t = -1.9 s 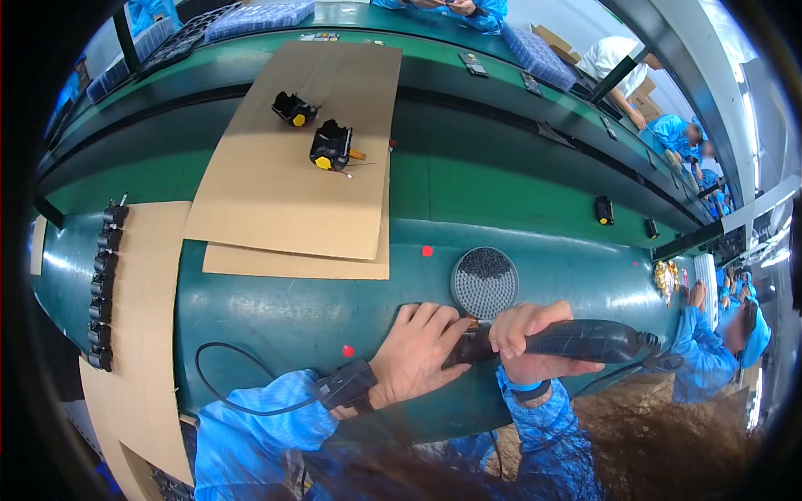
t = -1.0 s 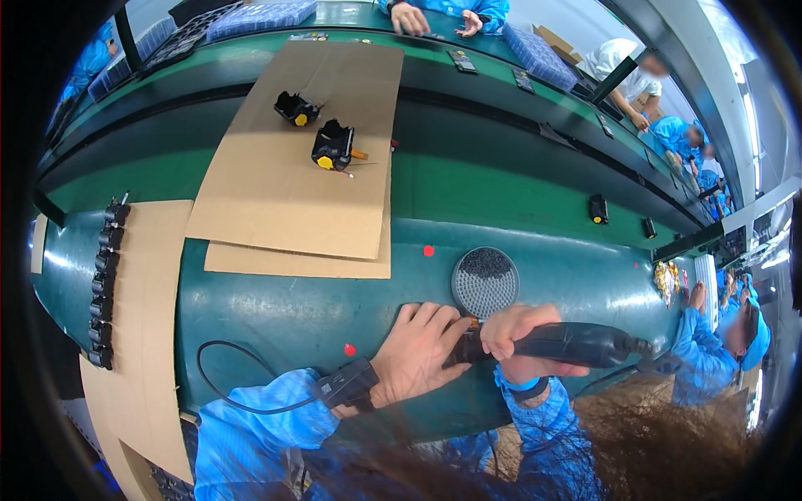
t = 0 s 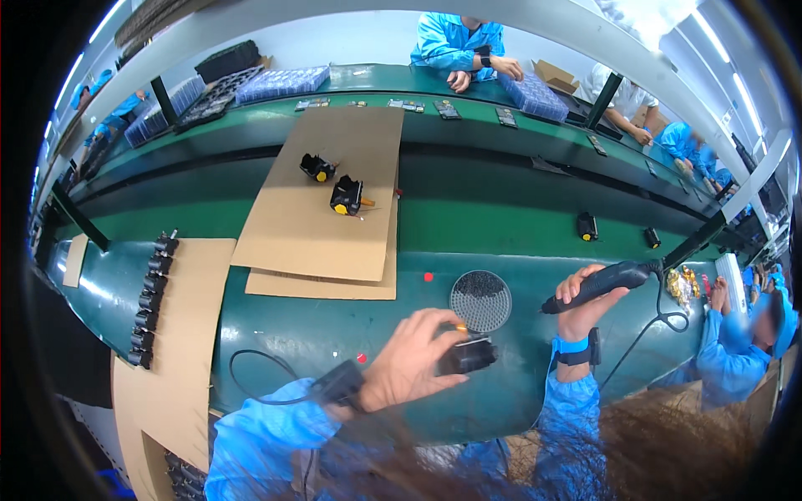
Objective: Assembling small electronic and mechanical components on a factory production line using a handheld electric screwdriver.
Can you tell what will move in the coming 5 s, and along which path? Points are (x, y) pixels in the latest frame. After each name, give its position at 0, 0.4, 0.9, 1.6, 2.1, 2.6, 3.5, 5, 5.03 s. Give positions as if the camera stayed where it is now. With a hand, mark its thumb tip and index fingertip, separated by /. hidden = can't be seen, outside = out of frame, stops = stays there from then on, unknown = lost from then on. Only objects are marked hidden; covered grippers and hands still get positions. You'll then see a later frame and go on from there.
black electric screwdriver: (599, 284) (584, 282) (592, 275) (599, 270) (574, 280) (576, 283) (564, 268) (572, 282) (571, 281)
black module with yellow cap: (467, 356) (415, 363) (153, 385) (142, 368) stops
black module with yellow cap: (586, 227) (586, 227) (586, 227) (586, 227) (586, 227) (586, 227) (551, 225) (483, 345) (482, 345)
left hand: (456, 374)/(462, 334) (407, 393)/(424, 360) (169, 400)/(132, 362) (156, 378)/(130, 358) (150, 378)/(129, 363) (205, 318)/(178, 281) (523, 227)/(545, 214) (466, 377)/(474, 340) (466, 377)/(474, 341)
right hand: (632, 290)/(587, 272) (603, 291)/(563, 274) (606, 286)/(569, 273) (606, 279)/(572, 272) (598, 284)/(559, 272) (587, 290)/(559, 268) (557, 269)/(545, 266) (603, 308)/(546, 275) (600, 306)/(543, 274)

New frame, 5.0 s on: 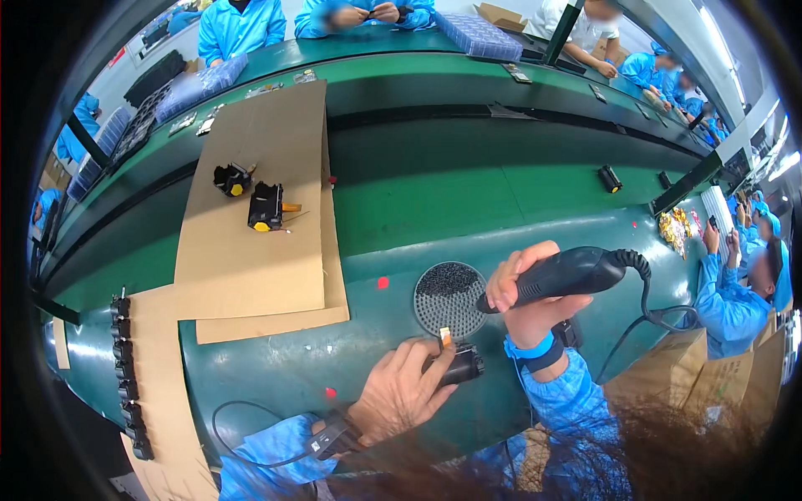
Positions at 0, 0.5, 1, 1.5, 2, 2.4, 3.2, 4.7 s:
black electric screwdriver: (561, 276) (550, 271) (597, 300) (564, 351) (555, 354) (540, 362) (542, 281) (533, 370)
right hand: (602, 307)/(523, 267) (588, 301)/(514, 262) (649, 328)/(571, 289) (613, 393)/(525, 342) (584, 402)/(503, 346) (582, 396)/(501, 350) (593, 309)/(513, 269) (573, 414)/(484, 360)

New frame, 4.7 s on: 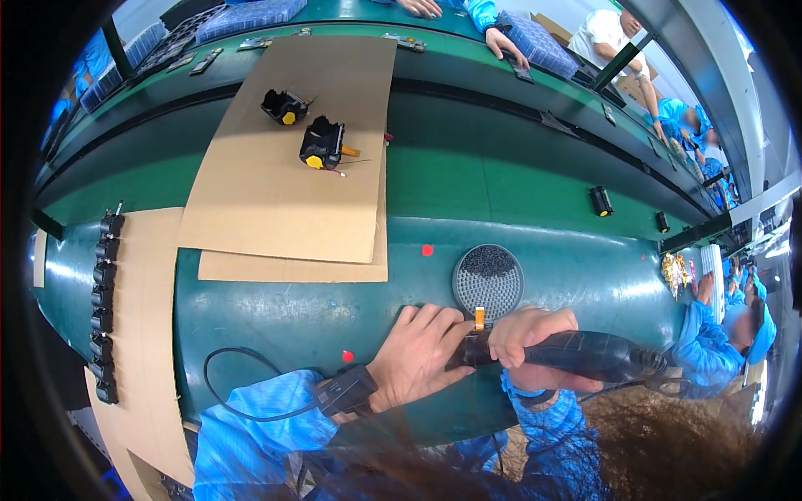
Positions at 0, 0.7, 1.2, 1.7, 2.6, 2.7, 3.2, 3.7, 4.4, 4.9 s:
black electric screwdriver: (579, 354) (597, 319) (618, 291) hidden hidden hidden (591, 280) (596, 279) (599, 284) (605, 283)
black module with yellow cap: (470, 349) (474, 344) (349, 336) (262, 385) (113, 403) (110, 400) (111, 415) stops
black module with yellow cap: (322, 143) (322, 143) (322, 143) (322, 143) (322, 143) (322, 143) (322, 143) (317, 187) (427, 308) (478, 346)
left hand: (466, 369)/(470, 327) (464, 363)/(466, 322) (353, 365)/(348, 319) (278, 393)/(248, 344) (126, 407)/(101, 393) (123, 400)/(91, 385) (297, 184)/(317, 134) (318, 219)/(321, 169) (424, 334)/(423, 278) (471, 367)/(477, 328)
right hand: (605, 399)/(538, 340) (637, 350)/(569, 307) (650, 303)/(610, 277) (632, 281)/(594, 259) (636, 283)/(599, 267) (632, 282)/(596, 261) (618, 290)/(574, 263) (616, 295)/(566, 266) (620, 299)/(567, 269) (630, 299)/(577, 265)

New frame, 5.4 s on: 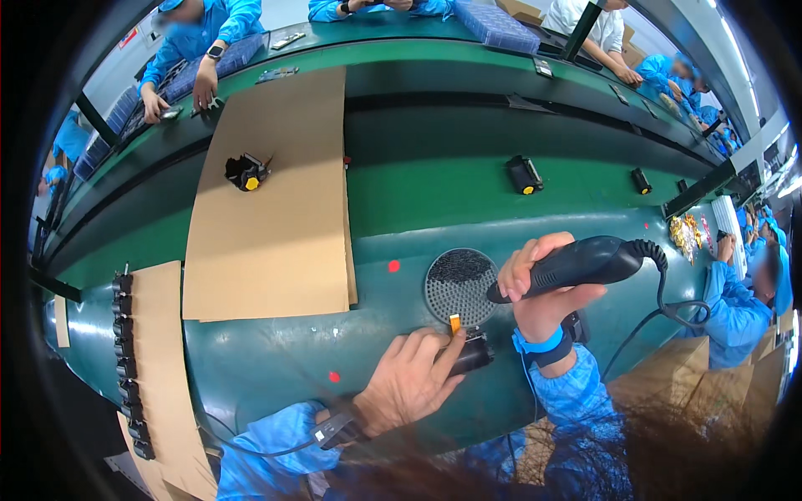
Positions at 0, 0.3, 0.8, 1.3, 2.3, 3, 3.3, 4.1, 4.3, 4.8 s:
black electric screwdriver: (570, 267) (560, 262) (596, 308) (569, 330) (565, 288) (569, 293) (559, 347) (544, 343) stops
right hand: (615, 295)/(537, 253) (602, 290)/(528, 252) (653, 338)/(571, 297) (619, 369)/(532, 317) (616, 327)/(533, 274) (620, 330)/(536, 281) (617, 382)/(522, 336) (598, 383)/(502, 331) (591, 387)/(496, 334) (591, 377)/(500, 331)

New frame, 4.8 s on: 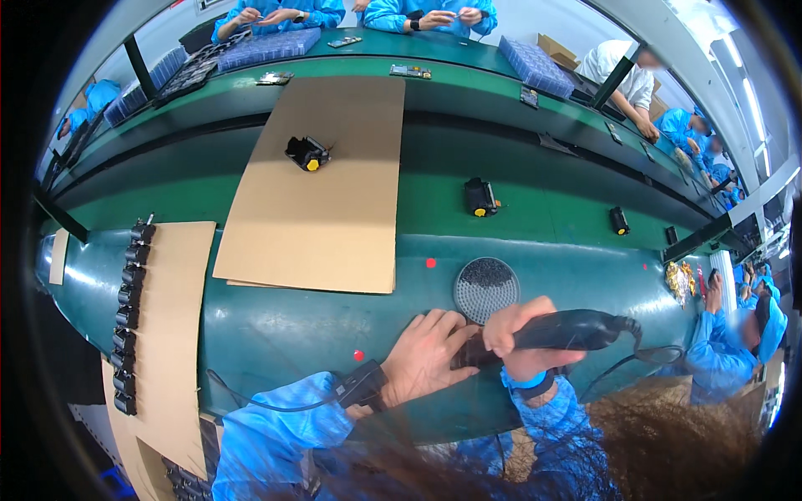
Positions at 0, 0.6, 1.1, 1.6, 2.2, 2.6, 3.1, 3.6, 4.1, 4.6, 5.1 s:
black electric screwdriver: (558, 332) (617, 309) hidden hidden (600, 302) (598, 306) (607, 303) (599, 304) (598, 304) (581, 283) (569, 279)
black module with yellow cap: (474, 352) (366, 336) (239, 391) (136, 431) (129, 424) stops
black module with yellow cap: (480, 198) (480, 198) (480, 198) (480, 198) (480, 198) (480, 198) (457, 201) (497, 350) (492, 346) (483, 352) (480, 351)
left hand: (470, 370)/(471, 332) (371, 369)/(376, 330) (256, 416)/(219, 371) (151, 440)/(121, 419) (170, 383)/(137, 350) (398, 229)/(430, 196) (424, 218)/(412, 187) (476, 367)/(476, 332) (477, 366)/(484, 327) (467, 378)/(476, 341) (465, 379)/(477, 342)
right hand: (595, 366)/(523, 322) (650, 327)/(608, 297) (641, 309)/(602, 285) (643, 303)/(602, 282) (634, 308)/(591, 288) (627, 326)/(577, 293) (630, 326)/(576, 291) (625, 328)/(570, 294) (626, 324)/(573, 295) (618, 308)/(556, 271) (602, 304)/(542, 272)

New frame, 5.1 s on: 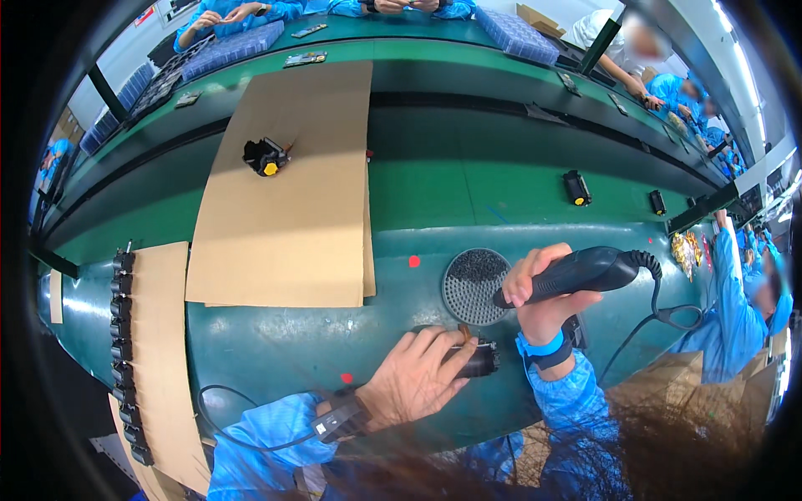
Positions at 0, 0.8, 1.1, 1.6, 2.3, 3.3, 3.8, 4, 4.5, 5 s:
black electric screwdriver: (570, 274) (584, 340) (581, 349) (580, 354) (564, 355) (551, 282) (552, 283) (546, 290) (574, 354) (562, 354)
left hand: (462, 384)/(472, 344) (459, 383)/(469, 340) (460, 383)/(469, 339) (461, 383)/(471, 339) (459, 381)/(470, 336) (460, 381)/(470, 337) (460, 381)/(470, 337) (459, 379)/(464, 334) stops
right hand: (608, 302)/(538, 266) (632, 375)/(558, 327) (625, 390)/(550, 337) (614, 399)/(540, 338) (588, 407)/(520, 345) (594, 314)/(518, 270) (594, 318)/(516, 272) (586, 325)/(513, 279) (622, 388)/(537, 344) (604, 398)/(521, 341)

